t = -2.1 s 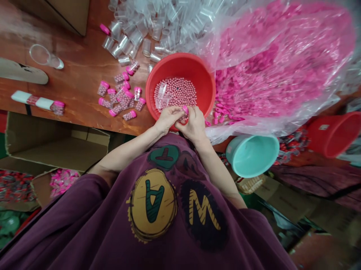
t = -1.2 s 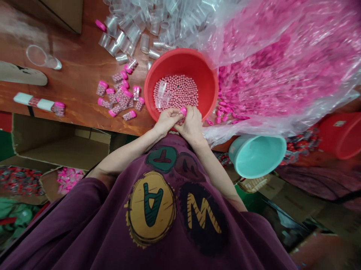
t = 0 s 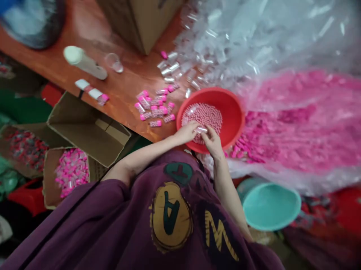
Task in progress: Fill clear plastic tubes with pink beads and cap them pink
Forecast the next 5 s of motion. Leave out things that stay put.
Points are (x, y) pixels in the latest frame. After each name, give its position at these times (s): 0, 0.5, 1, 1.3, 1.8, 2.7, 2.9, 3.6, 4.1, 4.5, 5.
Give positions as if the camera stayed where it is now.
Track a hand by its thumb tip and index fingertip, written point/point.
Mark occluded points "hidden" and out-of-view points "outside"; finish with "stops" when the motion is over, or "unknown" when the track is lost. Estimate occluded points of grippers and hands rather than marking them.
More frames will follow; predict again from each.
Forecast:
clear plastic tube: (201, 130) (199, 136) (204, 139) (211, 135) (220, 132) (219, 137) (219, 137) (216, 138) (211, 140) (168, 115) (160, 114)
pink cap: hidden hidden (234, 151) (228, 151) (239, 131) (227, 133) (228, 133) (223, 134) (215, 134) (172, 113) (166, 110)
clear plastic tube: hidden hidden hidden hidden hidden hidden hidden hidden hidden (199, 127) (194, 116)
left hand: (197, 132)/(204, 130) (200, 136)/(201, 135) (205, 136)/(207, 138) (211, 140)/(217, 137) (226, 135)/(228, 132) (232, 136)/(226, 135) (233, 137)/(225, 136) (231, 141)/(223, 138) (226, 136)/(216, 140) (176, 115)/(176, 112) (191, 122)/(195, 113)
right hand: (201, 132)/(203, 125) (209, 139)/(205, 140) (226, 156)/(227, 153) (225, 151)/(223, 150) (248, 132)/(245, 129) (232, 139)/(230, 132) (231, 139)/(227, 132) (228, 138)/(226, 132) (203, 140)/(213, 132) (194, 126)/(199, 120) (196, 110)/(198, 112)

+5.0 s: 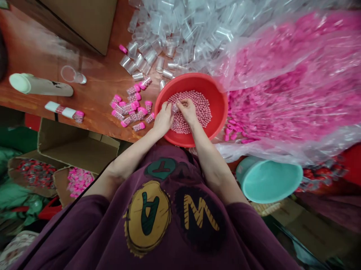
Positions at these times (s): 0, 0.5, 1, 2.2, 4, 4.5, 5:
clear plastic tube: (174, 109) (177, 116) (197, 121) (193, 136) (156, 127) hidden hidden
pink cap: hidden hidden (232, 138) (199, 128) (160, 123) hidden hidden
clear plastic tube: hidden hidden hidden hidden (176, 127) (173, 120) (174, 117)
left hand: (172, 116)/(174, 106) (176, 117)/(177, 115) (192, 123)/(196, 125) (202, 132)/(197, 132) (161, 125)/(162, 125) (177, 121)/(177, 116) (176, 111)/(175, 112)
right hand: (175, 102)/(179, 102) (206, 96)/(204, 91) (233, 139)/(231, 137) (202, 130)/(198, 129) (169, 133)/(176, 120) (173, 121)/(172, 115) (230, 138)/(227, 134)

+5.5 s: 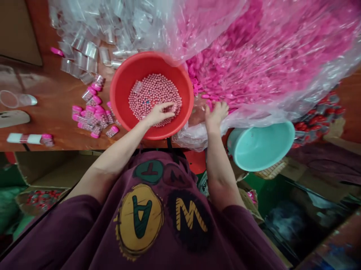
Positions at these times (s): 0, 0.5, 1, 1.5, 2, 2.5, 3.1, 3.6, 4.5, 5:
clear plastic tube: (169, 110) (170, 118) (169, 129) (161, 125) (151, 130) (161, 129) (151, 125) (152, 129) (153, 133) (153, 135)
pink cap: (210, 105) (177, 108) (176, 123) (169, 118) (152, 121) (168, 122) (154, 124) (155, 125) (157, 127) (157, 130)
left hand: (173, 115)/(176, 105) (174, 115)/(176, 113) (173, 129)/(173, 122) (164, 128)/(162, 119) (156, 132)/(155, 125) (160, 121)/(162, 123) (155, 133)/(156, 115) (155, 132)/(160, 123) (156, 134)/(161, 130) (156, 135)/(159, 134)
right hand: (206, 104)/(210, 103) (179, 111)/(175, 105) (178, 124)/(176, 118) (169, 122)/(170, 115) (155, 124)/(154, 119) (169, 124)/(166, 118) (158, 127)/(154, 119) (155, 130)/(153, 122) (156, 134)/(154, 123) (158, 134)/(156, 124)

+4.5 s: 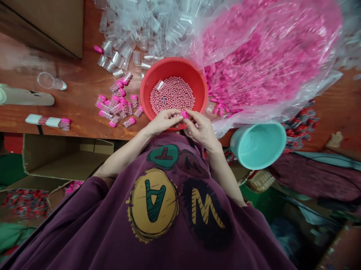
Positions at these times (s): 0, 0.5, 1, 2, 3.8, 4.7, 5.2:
clear plastic tube: (180, 119) (179, 121) (180, 118) (184, 120) (184, 112) (192, 110) (197, 109)
pink cap: (184, 114) (182, 118) (185, 117) (190, 115) (191, 109) (196, 107) (199, 106)
left hand: (186, 117)/(185, 119) (186, 119)/(182, 123) (188, 124)/(184, 120) (190, 123)/(187, 124) (191, 113)/(192, 112) (206, 133)/(214, 131) (198, 108)/(202, 111)

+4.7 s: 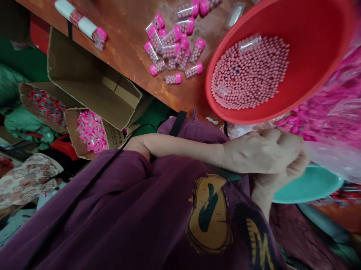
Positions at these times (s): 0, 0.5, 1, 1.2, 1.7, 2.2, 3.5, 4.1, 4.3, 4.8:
clear plastic tube: (279, 109) (288, 111) (294, 114) (265, 105) (264, 113) (272, 113) (260, 118) (241, 118) (224, 106) hidden
pink cap: (291, 108) (298, 109) (309, 115) (279, 107) (275, 106) (286, 112) (271, 118) (249, 114) (231, 100) hidden
left hand: (280, 152)/(288, 154) (294, 111)/(295, 118) unknown

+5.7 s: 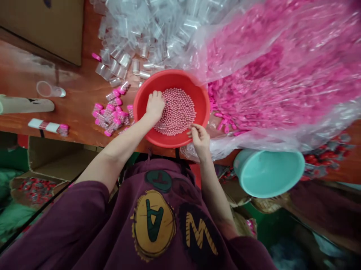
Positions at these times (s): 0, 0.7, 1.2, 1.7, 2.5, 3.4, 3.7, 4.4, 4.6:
clear plastic tube: (160, 97) (189, 121) (177, 133) (168, 121) (185, 116) (176, 122) (174, 130) (168, 139) (165, 141)
pink cap: hidden hidden hidden hidden (218, 115) (188, 118) (180, 120) (174, 128) (172, 131)
left hand: (159, 100)/(164, 102) (188, 125)/(191, 119) (179, 132)/(175, 132) (173, 118)/(173, 120) (187, 119)/(185, 116) (180, 128)/(181, 120) (175, 132)/(181, 128) (176, 132)/(177, 132) (175, 132)/(176, 132)
right hand: (191, 128)/(190, 124) (214, 121)/(210, 117) (178, 132)/(175, 125) (177, 125)/(177, 120) (216, 114)/(216, 114) (191, 120)/(189, 114) (182, 121)/(181, 118) (177, 129)/(175, 127) (174, 135)/(171, 132)

